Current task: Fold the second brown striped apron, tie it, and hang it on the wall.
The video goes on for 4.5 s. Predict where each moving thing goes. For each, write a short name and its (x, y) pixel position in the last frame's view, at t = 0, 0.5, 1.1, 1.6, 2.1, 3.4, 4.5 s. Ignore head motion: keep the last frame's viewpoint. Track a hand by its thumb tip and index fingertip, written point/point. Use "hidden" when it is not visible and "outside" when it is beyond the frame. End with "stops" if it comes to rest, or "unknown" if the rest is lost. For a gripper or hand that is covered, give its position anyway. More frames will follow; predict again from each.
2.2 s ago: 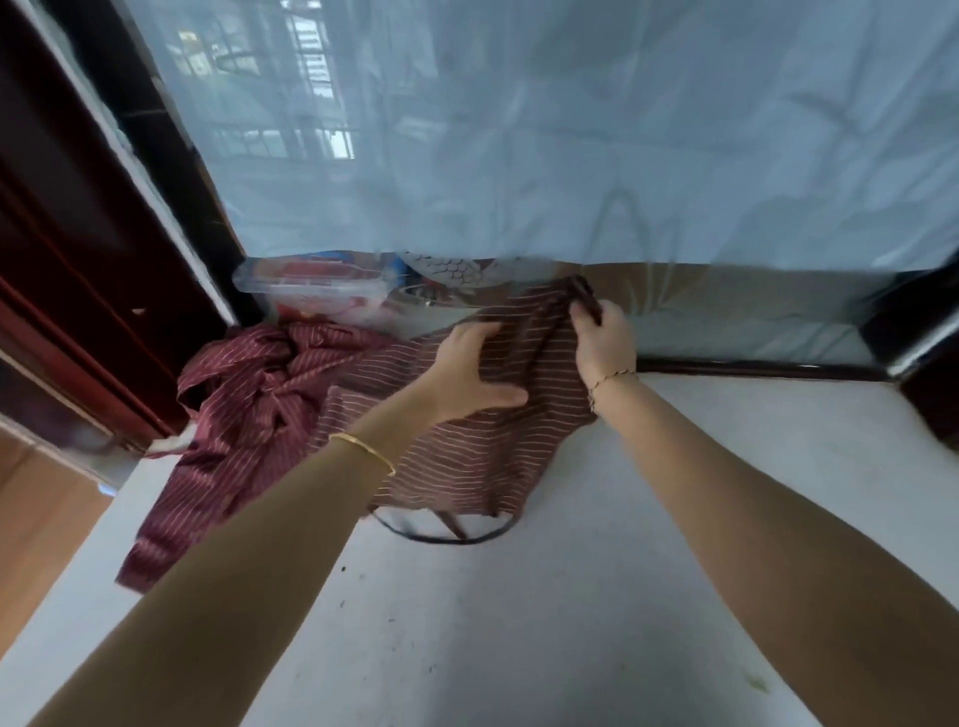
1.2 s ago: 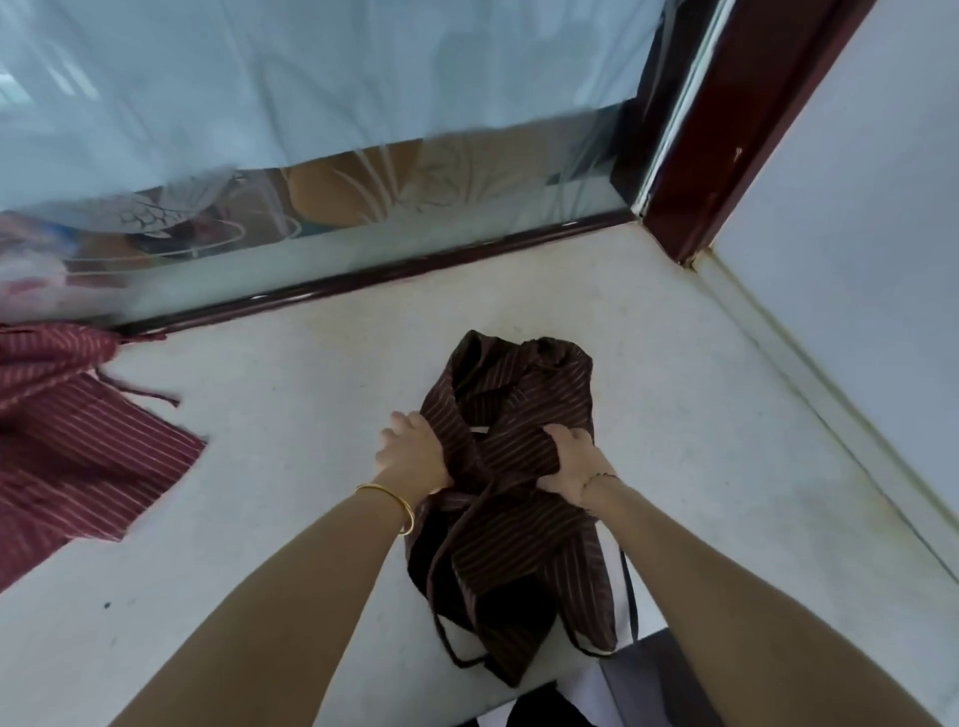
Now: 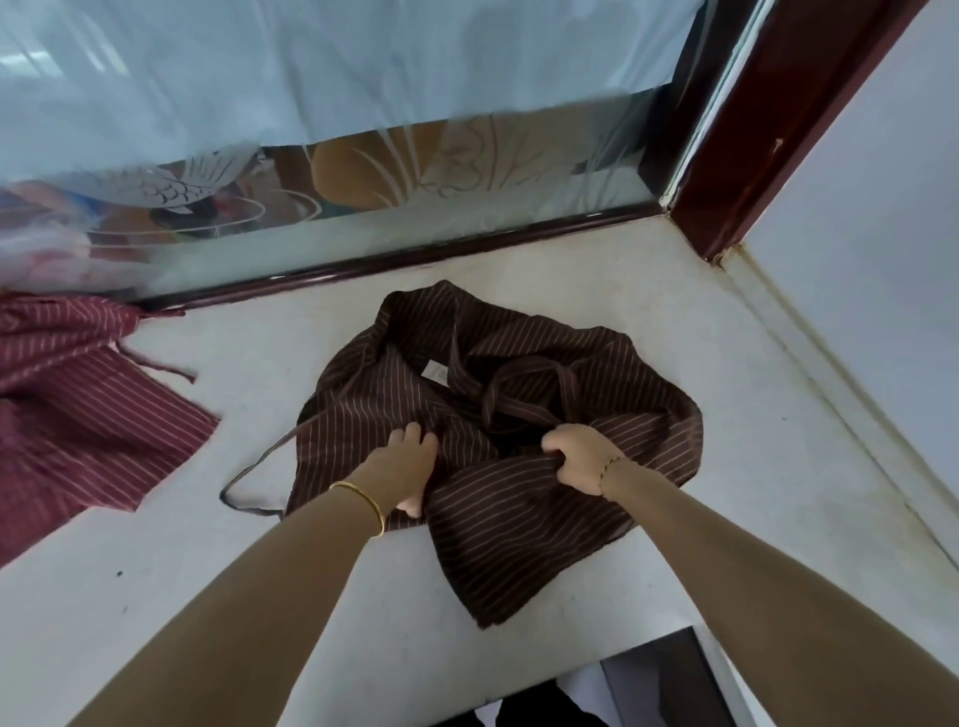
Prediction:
brown striped apron: (494, 435) (426, 472) (403, 500) (417, 478) (405, 460) (417, 360) (436, 302)
left hand: (417, 513)/(428, 441) (294, 437)/(297, 424) (400, 425)/(393, 409) (364, 405)/(361, 379) (371, 470)/(334, 434) (310, 293)/(300, 284) (340, 382)/(338, 363)
right hand: (564, 466)/(553, 474) (627, 490)/(633, 498) (497, 396)/(489, 396) (517, 351)/(514, 318) (480, 325)/(479, 297) (512, 251)/(517, 248) (581, 348)/(592, 337)

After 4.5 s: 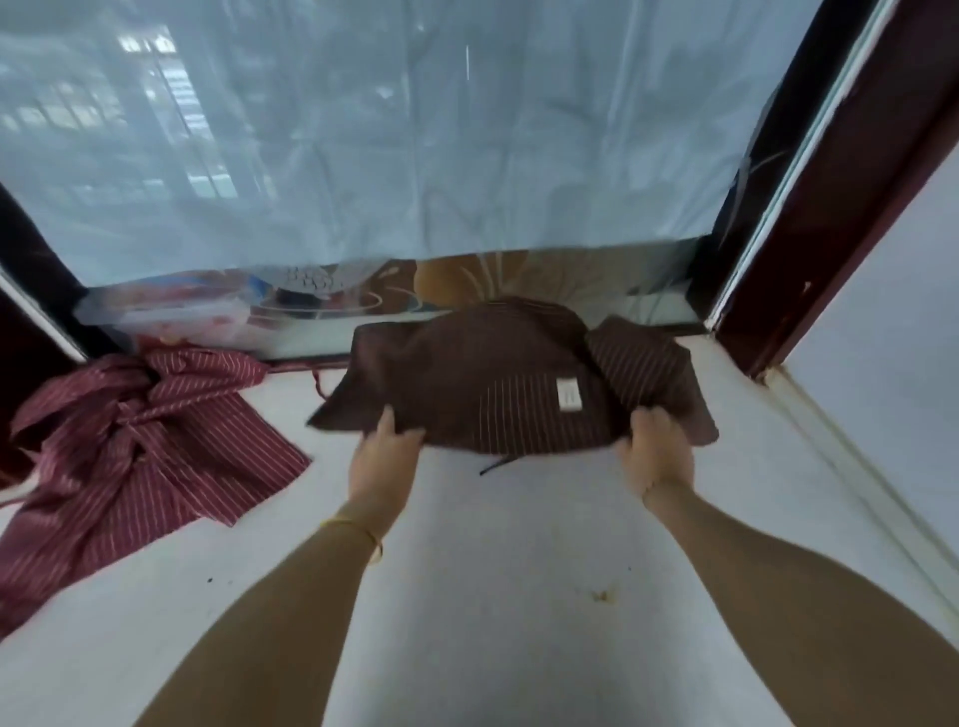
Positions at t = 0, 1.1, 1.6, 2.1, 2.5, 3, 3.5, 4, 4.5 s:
brown striped apron: (509, 382) (514, 547) (515, 538) (513, 536) (514, 540) (515, 531) (500, 528) (535, 553) (570, 549)
left hand: (424, 437)/(423, 422) (396, 461)/(401, 446) (404, 441)/(398, 421) (305, 449)/(306, 448) (344, 452)/(329, 455) (410, 449)/(411, 434) (406, 424)/(410, 413) (567, 488)/(581, 457) (603, 500)/(619, 457)
right hand: (629, 435)/(638, 427) (493, 466)/(488, 446) (472, 442)/(481, 430) (484, 434)/(485, 432) (481, 433)/(485, 433) (478, 430)/(486, 432) (503, 422)/(499, 408) (646, 487)/(659, 444) (674, 476)/(680, 484)

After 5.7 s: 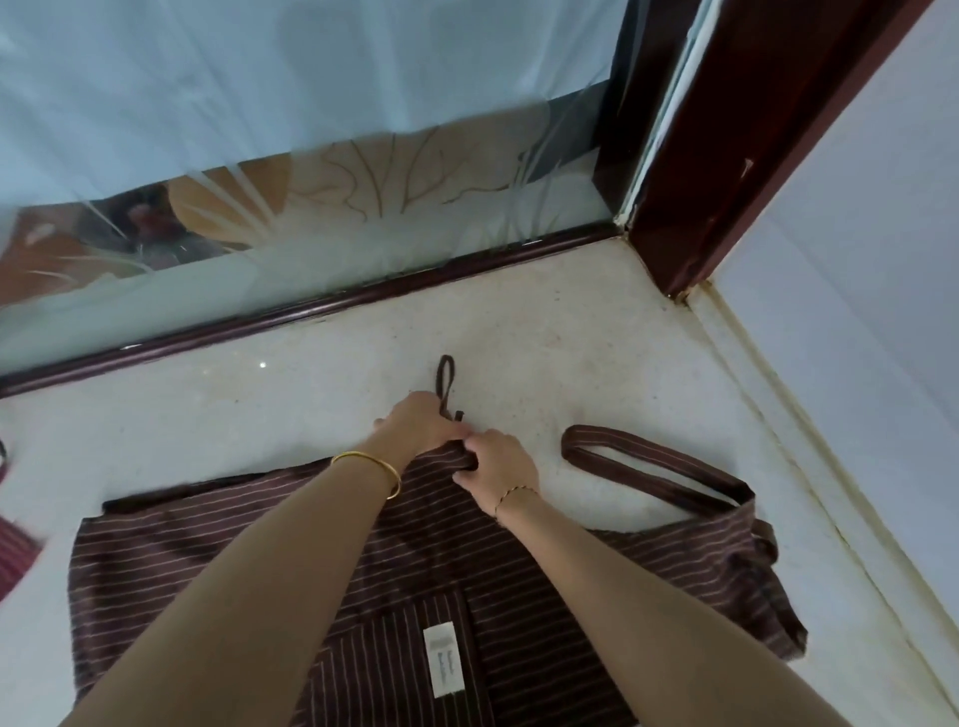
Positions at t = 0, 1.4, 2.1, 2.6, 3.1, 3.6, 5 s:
brown striped apron: (442, 577) (479, 609) (487, 640) (422, 599) (393, 619) (375, 609) (362, 513)
left hand: (476, 429)/(439, 433) (546, 526)/(552, 500) (644, 567)/(618, 567) (549, 634)/(559, 597) outside/(453, 693) outside/(320, 703) (326, 489)/(321, 442)
right hand: (454, 466)/(462, 445) (772, 432)/(776, 428) (681, 596)/(652, 553) (655, 596)/(665, 560) outside/(476, 619) (510, 639)/(481, 621) (446, 490)/(488, 428)

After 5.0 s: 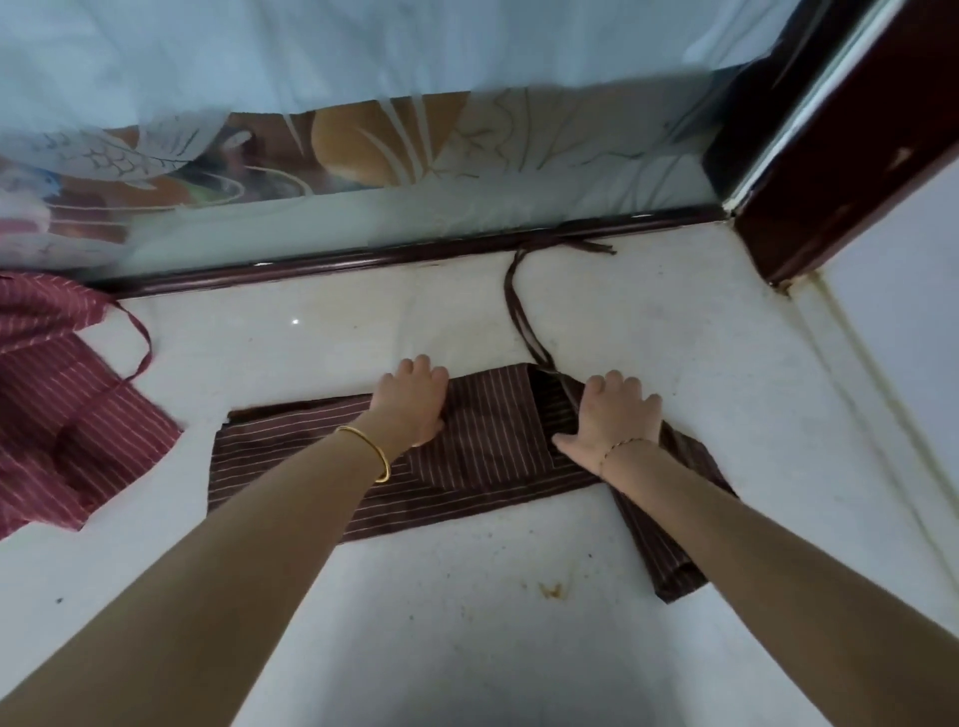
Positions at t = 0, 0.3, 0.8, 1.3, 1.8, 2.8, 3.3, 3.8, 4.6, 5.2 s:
brown striped apron: (472, 442) (485, 445) (484, 422) (489, 426) (419, 456) (517, 478) (589, 500) (594, 494) (599, 483) (602, 469)
left hand: (440, 416)/(437, 374) (440, 412)/(455, 367) (579, 420)/(586, 383) (594, 477)/(593, 389) (351, 368)/(410, 394) (441, 461)/(436, 446) (550, 508)/(527, 500) (571, 626)/(561, 601) (546, 614)/(537, 610) (526, 589)/(539, 551)
right hand: (555, 431)/(598, 382) (644, 433)/(634, 409) (749, 393)/(802, 382) (732, 380)/(745, 379) (442, 469)/(448, 428) (587, 427)/(582, 374) (618, 468)/(614, 458) (615, 589)/(609, 582) (618, 655)/(612, 616) (644, 570)/(642, 569)

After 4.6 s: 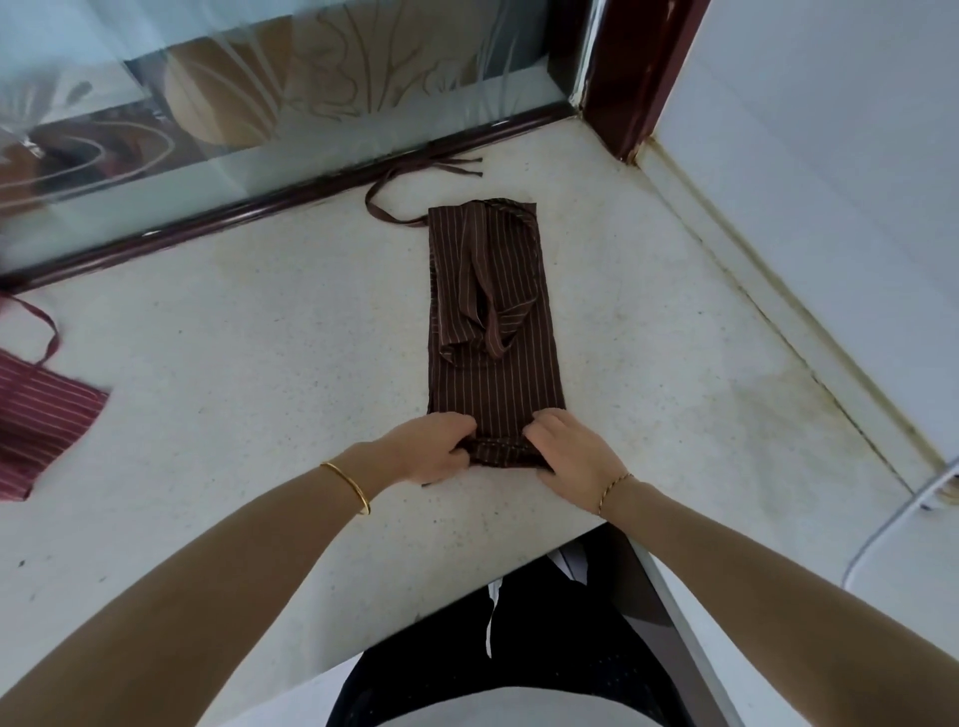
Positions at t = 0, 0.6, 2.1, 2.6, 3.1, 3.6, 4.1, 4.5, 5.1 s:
brown striped apron: (491, 337) (492, 326) (492, 315) (491, 332) (494, 330) (491, 318) (488, 334) (489, 331) (490, 345)
left hand: (470, 452)/(462, 451) (450, 440)/(458, 410) (454, 402)/(452, 404) (459, 404)/(443, 377) (476, 434)/(479, 394) (462, 379)/(458, 380) (460, 373)/(440, 360) (477, 416)/(474, 369) (456, 373)/(442, 359)
right hand: (540, 473)/(529, 445) (546, 399)/(545, 400) (555, 376)/(553, 380) (563, 393)/(561, 386) (548, 430)/(548, 401) (564, 368)/(558, 358) (564, 368)/(558, 357) (538, 397)/(544, 360) (543, 356)/(556, 355)

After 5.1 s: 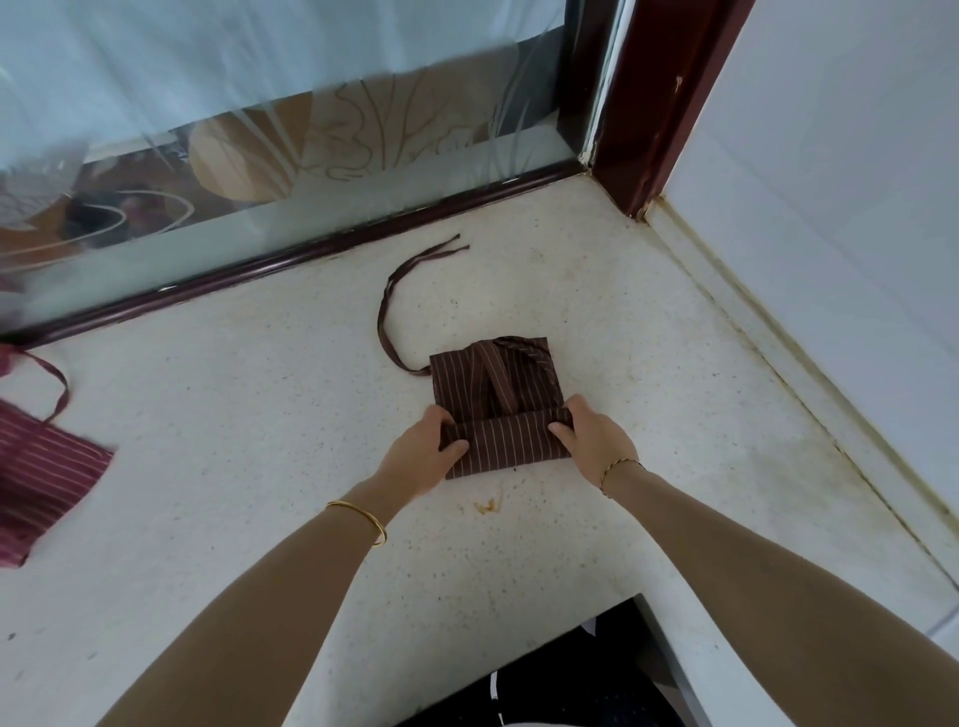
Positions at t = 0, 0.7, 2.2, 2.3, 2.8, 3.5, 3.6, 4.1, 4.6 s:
brown striped apron: (499, 408) (498, 404) (482, 427) (478, 425) (490, 438) (505, 409) (505, 405) (486, 369) (472, 356)
left hand: (464, 438)/(450, 422) (465, 466)/(470, 417) (453, 428)/(445, 398) (450, 422)/(438, 398) (453, 414)/(442, 391) (434, 364)/(428, 364) (433, 351)/(433, 346) (428, 345)/(432, 339) (450, 340)/(460, 341)
right hand: (553, 420)/(567, 419) (549, 462)/(544, 429) (505, 424)/(506, 399) (502, 427)/(506, 404) (498, 450)/(507, 425) (499, 426)/(484, 424) (499, 419)/(485, 418) (473, 384)/(462, 378) (457, 370)/(457, 360)

